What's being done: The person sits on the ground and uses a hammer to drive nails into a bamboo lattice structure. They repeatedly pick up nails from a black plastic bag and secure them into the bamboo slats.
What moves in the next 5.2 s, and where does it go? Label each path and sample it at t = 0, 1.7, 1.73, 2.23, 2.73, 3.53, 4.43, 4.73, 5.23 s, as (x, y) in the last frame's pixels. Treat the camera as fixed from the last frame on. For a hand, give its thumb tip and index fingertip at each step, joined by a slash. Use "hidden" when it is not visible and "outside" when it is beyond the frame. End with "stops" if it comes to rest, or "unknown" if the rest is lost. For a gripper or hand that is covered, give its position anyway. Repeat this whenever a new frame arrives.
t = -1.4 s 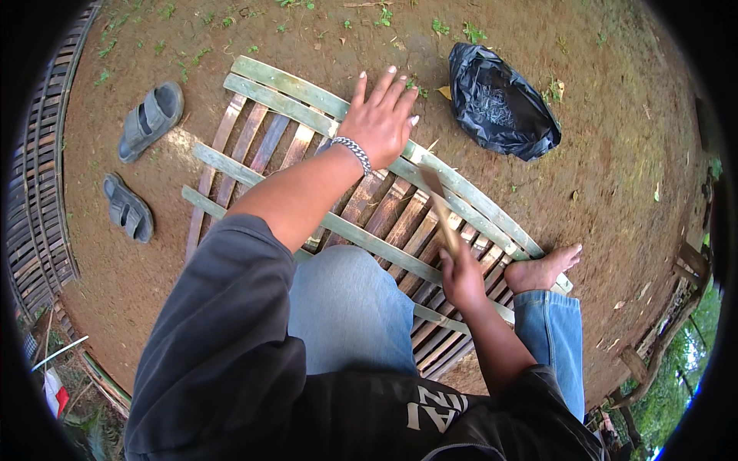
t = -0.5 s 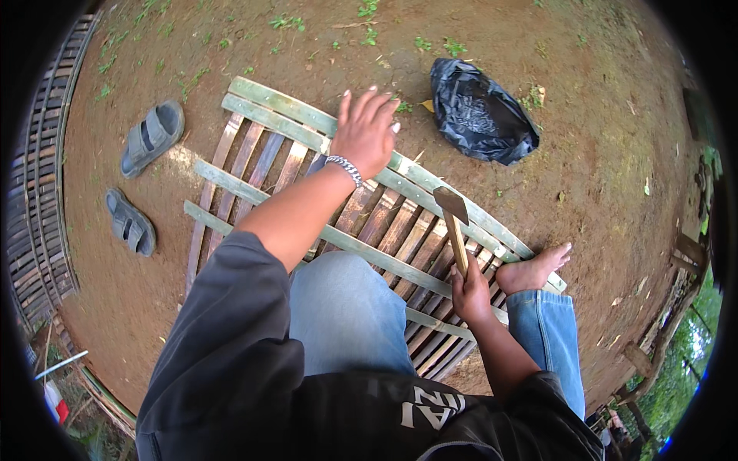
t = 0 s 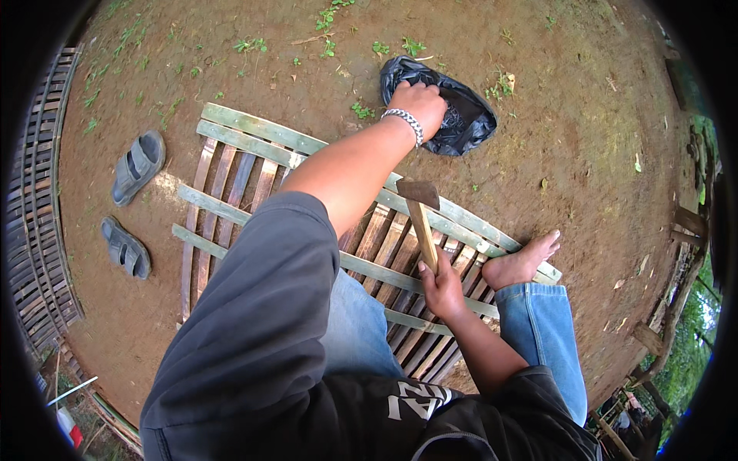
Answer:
wooden-handled hatchet hammer: (421, 222) (418, 217) (418, 217) (407, 223) (398, 220) (390, 208) (399, 205) (401, 207) (422, 211)
left hand: (429, 113)/(431, 112) (337, 186)/(338, 181) (338, 185)/(339, 181) (348, 180)/(343, 180) (350, 183)/(345, 181) (348, 183)/(344, 185) (350, 185)/(346, 179) (318, 130)/(310, 103) (330, 127)/(317, 91)
right hand: (421, 265)/(430, 245) (413, 266)/(423, 246) (413, 267)/(422, 246) (405, 274)/(416, 252) (401, 270)/(410, 246) (409, 254)/(410, 226) (414, 255)/(419, 227) stops

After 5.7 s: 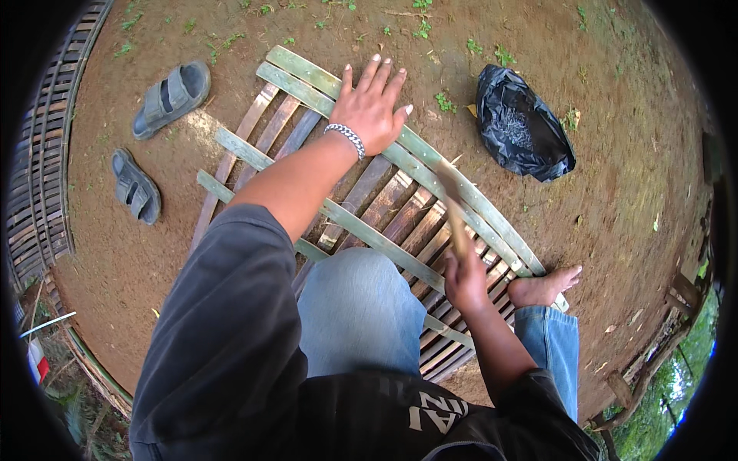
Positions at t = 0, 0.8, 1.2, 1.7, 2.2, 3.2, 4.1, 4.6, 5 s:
wooden-handled hatchet hammer: (454, 212) (440, 201) (461, 229) (466, 232) (477, 225) (486, 224) (459, 136) (474, 158) (506, 166)
right hand: (450, 255)/(460, 230) (450, 255)/(458, 231) (455, 274)/(467, 253) (454, 274)/(467, 253) (460, 269)/(469, 252) (461, 272)/(468, 260) (453, 187)/(461, 182) (470, 205)/(474, 202) (508, 215)/(512, 211)

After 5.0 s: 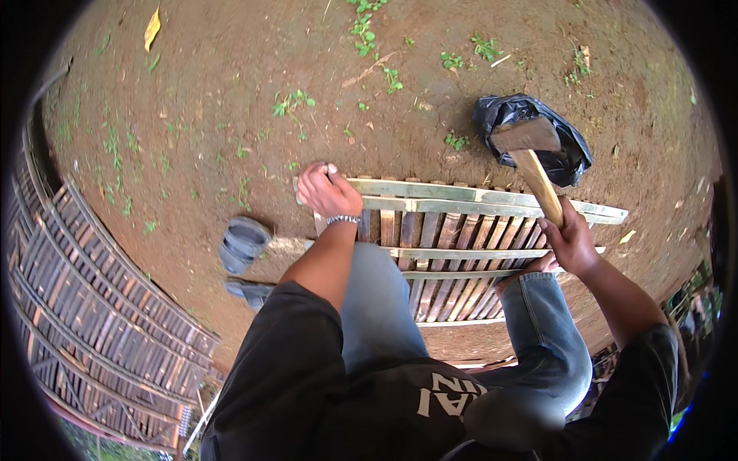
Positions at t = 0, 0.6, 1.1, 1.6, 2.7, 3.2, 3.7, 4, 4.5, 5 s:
wooden-handled hatchet hammer: (533, 168) (521, 246) (478, 197) (478, 184) (485, 235) (465, 228) (457, 224) (460, 221) (472, 220) (479, 233)
left hand: (334, 168)/(327, 169) (339, 168)/(331, 168) (330, 161)/(321, 161) (325, 148)/(316, 148) (435, 204)/(434, 199) (438, 196)/(437, 194) (436, 196)/(434, 195) (435, 197)/(433, 197) (436, 197)/(434, 197) (418, 173)/(411, 151)
right hand: (541, 224)/(545, 213) (511, 289)/(520, 278) (480, 232)/(488, 217) (482, 224)/(492, 212) (467, 274)/(471, 264) (454, 269)/(464, 253) (462, 262)/(472, 244) (465, 259)/(473, 242) (471, 260)/(480, 243) (466, 264)/(479, 248)

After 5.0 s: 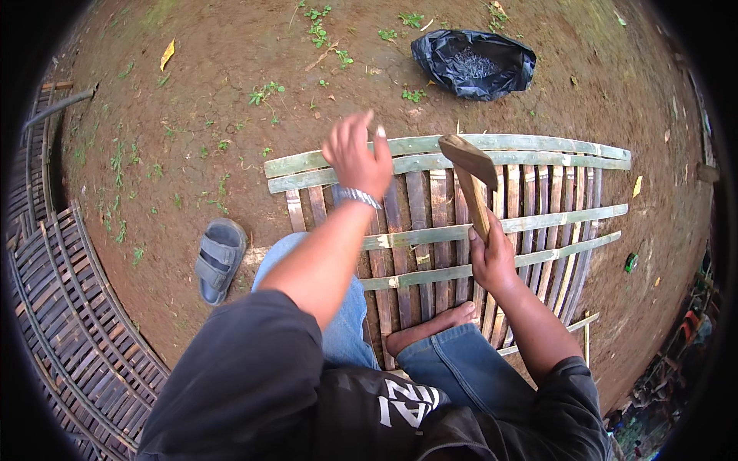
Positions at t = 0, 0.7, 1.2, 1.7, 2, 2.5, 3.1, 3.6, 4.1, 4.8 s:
wooden-handled hatchet hammer: (472, 188) (473, 174) (498, 192) (522, 257) (531, 283) (518, 272) (514, 264) (474, 219) (436, 199) (421, 193)
right hand: (472, 235)/(479, 206) (479, 223)/(482, 202) (475, 230)/(483, 202) (526, 305)/(533, 283) (519, 326)/(528, 311) (510, 321)/(516, 305) (506, 314)/(513, 297) (481, 281)/(485, 258) (450, 256)/(456, 228) (439, 241)/(444, 213)

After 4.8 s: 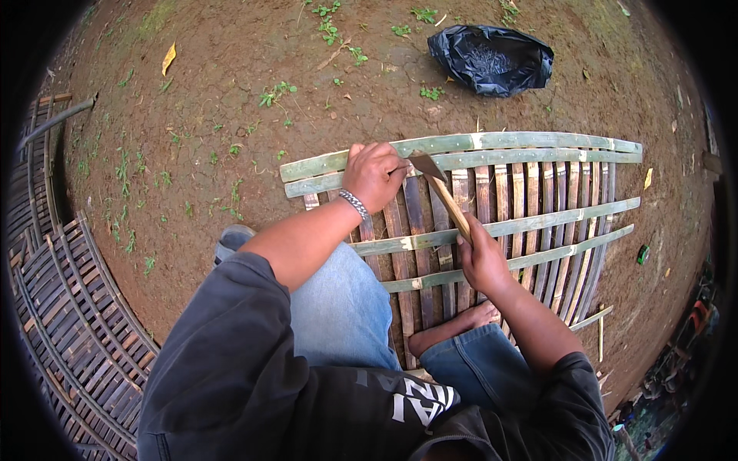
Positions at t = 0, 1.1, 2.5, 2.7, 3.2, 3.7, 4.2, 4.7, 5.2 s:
wooden-handled hatchet hammer: (443, 192) (446, 188) (455, 177) (447, 186) (551, 269) (549, 268) (545, 259) (516, 238) (475, 199)
right hand: (462, 240)/(466, 213) (470, 238)/(470, 211) (475, 230)/(476, 204) (479, 238)/(477, 213) (551, 319)/(560, 297) (539, 316)/(547, 297) (536, 309)/(544, 291) (519, 295)/(523, 273) (487, 265)/(490, 235)

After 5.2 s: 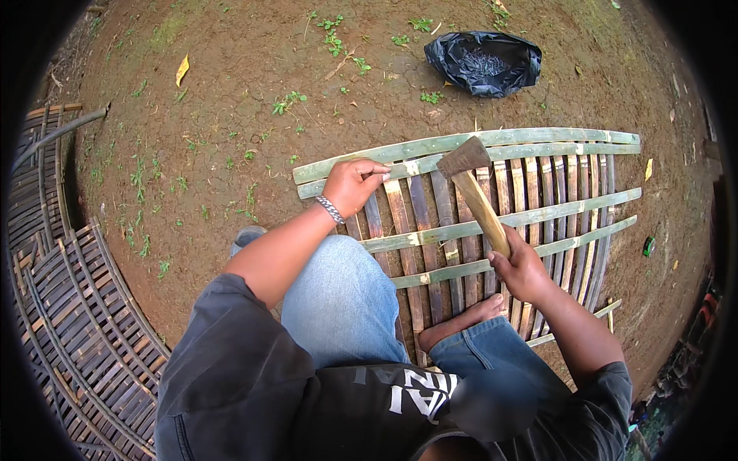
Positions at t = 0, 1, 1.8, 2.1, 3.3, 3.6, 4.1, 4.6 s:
wooden-handled hatchet hammer: (476, 195) (438, 193) (428, 187) (428, 190) (452, 177) (436, 188) (484, 211) (531, 242)
right hand: (491, 257)/(493, 229) (461, 248)/(464, 217) (457, 234)/(455, 206) (459, 237)/(456, 209) (461, 229)/(464, 199) (453, 236)/(455, 205) (452, 230)/(454, 203) (549, 286)/(551, 260)

